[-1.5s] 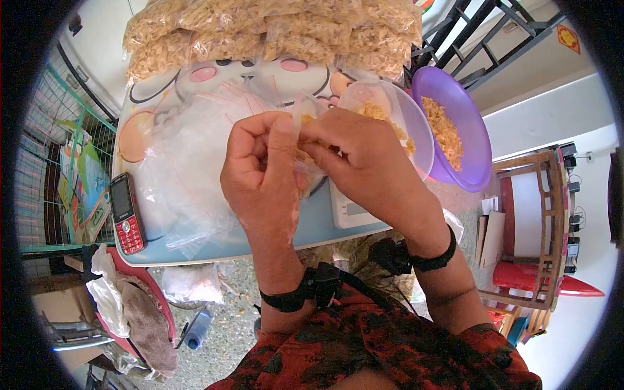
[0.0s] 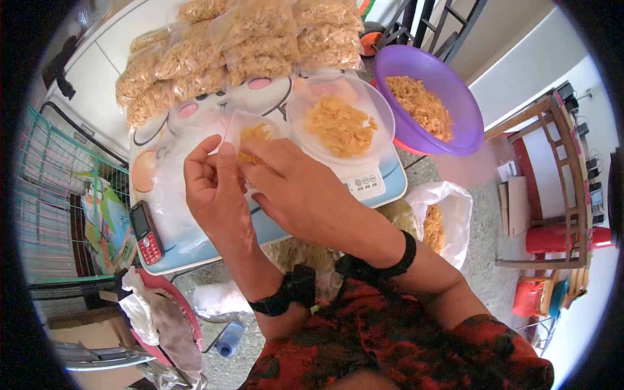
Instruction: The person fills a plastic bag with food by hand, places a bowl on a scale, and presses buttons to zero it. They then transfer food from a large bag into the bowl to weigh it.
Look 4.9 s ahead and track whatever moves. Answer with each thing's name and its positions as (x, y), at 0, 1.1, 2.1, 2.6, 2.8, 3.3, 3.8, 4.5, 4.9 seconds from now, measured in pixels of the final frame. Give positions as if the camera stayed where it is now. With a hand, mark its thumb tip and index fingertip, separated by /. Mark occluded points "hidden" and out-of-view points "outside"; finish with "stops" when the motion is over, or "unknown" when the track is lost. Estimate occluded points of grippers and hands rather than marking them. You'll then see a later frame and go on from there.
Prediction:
small clear zip bag of dried strips: (253, 148) (281, 147) (300, 156) (297, 146) (296, 145) (284, 138) (282, 143) (284, 145) (279, 147)
handful of dried yellow strips: hidden hidden hidden hidden hidden hidden hidden (328, 105) (335, 90)
left hand: (225, 144)/(220, 141) (262, 132)/(255, 132) (270, 136)/(263, 136) (284, 117)/(269, 120) (273, 109)/(269, 118) (259, 111)/(256, 119) (257, 127)/(258, 133) stops
right hand: (264, 194)/(252, 171) (400, 209)/(395, 187) (351, 115)/(339, 92) (340, 129)/(338, 102) (339, 127)/(334, 108) (349, 101)/(349, 93) (336, 122)/(332, 94) (335, 105)/(338, 102) (341, 92)/(337, 86)

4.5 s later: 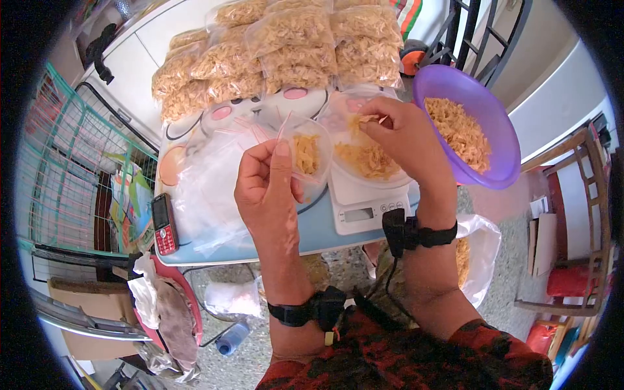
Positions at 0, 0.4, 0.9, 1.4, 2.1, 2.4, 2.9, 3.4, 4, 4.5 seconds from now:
small clear zip bag of dried strips: (306, 162) (300, 164) (304, 160) (302, 164) (289, 164) (297, 164) (299, 163) (298, 163) (303, 161) (303, 165)
handful of dried yellow strips: (359, 124) (366, 109) (358, 107) (304, 141) hidden hidden hidden (370, 121) (362, 107) (311, 135)
left hand: (280, 142)/(284, 146) (277, 144)/(281, 142) (283, 143)/(283, 134) (278, 146)/(278, 137) (261, 152)/(264, 146) (255, 157)/(255, 148) (261, 154)/(262, 146) (261, 153)/(262, 146) (275, 151)/(276, 145) (273, 152)/(275, 141)
right hand: (366, 125)/(370, 121) (372, 111)/(369, 104) (363, 107)/(358, 99) (317, 143)/(315, 125) (299, 181)/(297, 172) (378, 127)/(370, 112) (365, 154)/(371, 134) (365, 124)/(368, 121) (371, 104)/(370, 101) (326, 131)/(326, 119)

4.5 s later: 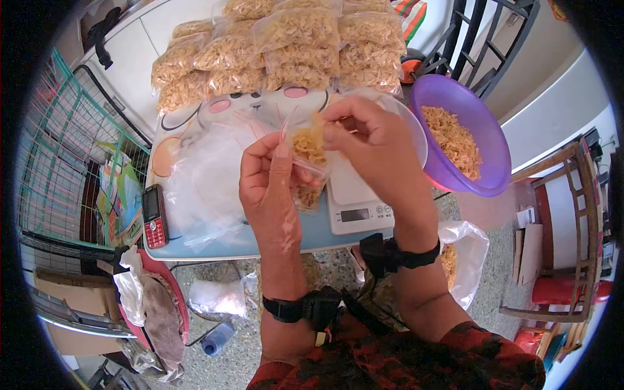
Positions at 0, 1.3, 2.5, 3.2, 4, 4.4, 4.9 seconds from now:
small clear zip bag of dried strips: (308, 161) (253, 155) (174, 192) (187, 192) (185, 194) (186, 191) (190, 188)
translucent plastic bowl: (378, 141) (378, 141) (298, 161) (271, 165) stops
handful of dried yellow strips: (318, 132) hidden hidden hidden (276, 163) (268, 150) (259, 144)
left hand: (280, 146)/(281, 136) (212, 158)/(220, 151) (136, 201)/(145, 202) (156, 191)/(161, 191) (156, 188)/(167, 187) (159, 186)/(169, 183) (163, 184)/(174, 181)
right hand: (333, 129)/(333, 118) (287, 144)/(268, 130) (336, 162)/(342, 124) (282, 194)/(269, 162) (274, 170)/(274, 159) (266, 148)/(268, 143) (270, 128)/(268, 125)

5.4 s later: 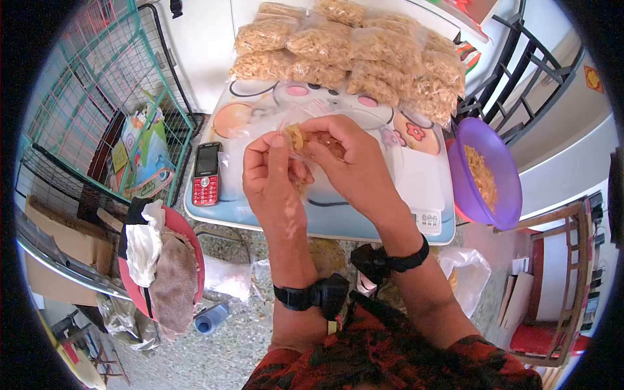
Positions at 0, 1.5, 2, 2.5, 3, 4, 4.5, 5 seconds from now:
handful of dried yellow strips: (295, 136) hidden hidden (336, 158) (352, 150) (365, 141) (296, 135) hidden
left hand: (275, 135)/(280, 138) (267, 137)/(273, 140) (261, 140)/(269, 143) (263, 139)/(268, 141) (265, 140)/(270, 140) (270, 137)/(276, 140) (267, 138)/(272, 141) (265, 139)/(270, 142)
right hand: (317, 144)/(312, 132) (305, 172)/(296, 162) (357, 162)/(354, 138) (347, 166)/(345, 158) (347, 155)/(347, 150) (387, 116)/(367, 118) (328, 90)/(297, 89) (321, 95)/(294, 93)

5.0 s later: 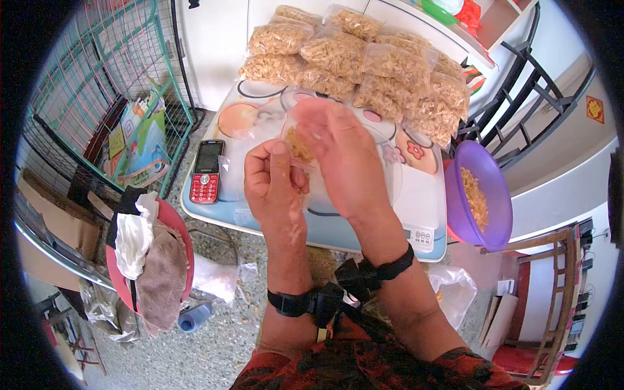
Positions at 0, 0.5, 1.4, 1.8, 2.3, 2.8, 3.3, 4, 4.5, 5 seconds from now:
handful of dried yellow strips: hidden hidden (334, 172) (355, 152) (332, 132) (294, 140) hidden hidden hidden (338, 171)
right hand: (339, 107)/(310, 101) (365, 179)/(367, 164) (334, 175)/(337, 167) (362, 149)/(355, 142) (336, 140)/(333, 122) (300, 148)/(300, 127) (298, 148)/(297, 146) (356, 145)/(356, 135) (353, 176)/(358, 171) (337, 180)/(343, 163)

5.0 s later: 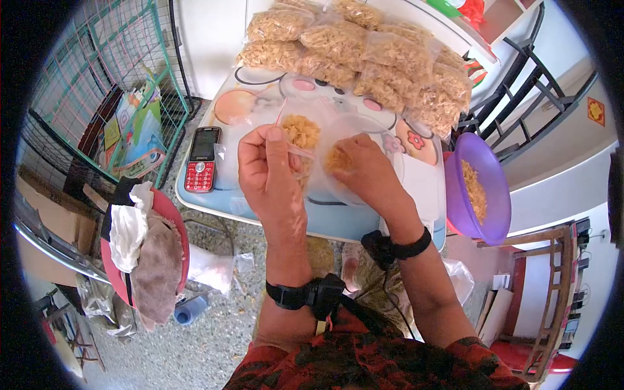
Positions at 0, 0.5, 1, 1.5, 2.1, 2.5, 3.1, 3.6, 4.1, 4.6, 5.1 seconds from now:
small clear zip bag of dried strips: (301, 141) (299, 141) (301, 141) (304, 141) (292, 139) (287, 138) (286, 139) (294, 140) stops
translucent plastic bowl: (353, 158) (353, 158) (353, 158) (353, 158) (353, 158) (353, 158) (353, 158) (353, 158) (353, 158) (351, 156) (389, 113)
handful of dried yellow strips: (338, 159) (356, 148) (362, 143) (367, 126) (295, 125) (286, 123) hidden hidden hidden hidden hidden
left hand: (275, 127)/(277, 132) (272, 130)/(276, 133) (275, 129)/(278, 131) (279, 130)/(282, 131) (270, 128)/(274, 131) (262, 129)/(271, 133) (256, 130)/(264, 136) (265, 131)/(270, 136) stops
right hand: (337, 168)/(343, 151) (357, 152)/(356, 139) (371, 145)/(360, 132) (383, 138)/(369, 108) (310, 126)/(309, 118) (309, 126)/(303, 111) (361, 129)/(349, 126) (359, 169)/(350, 169) (373, 145)/(366, 130) (390, 136)/(394, 125) (441, 95)/(439, 83)

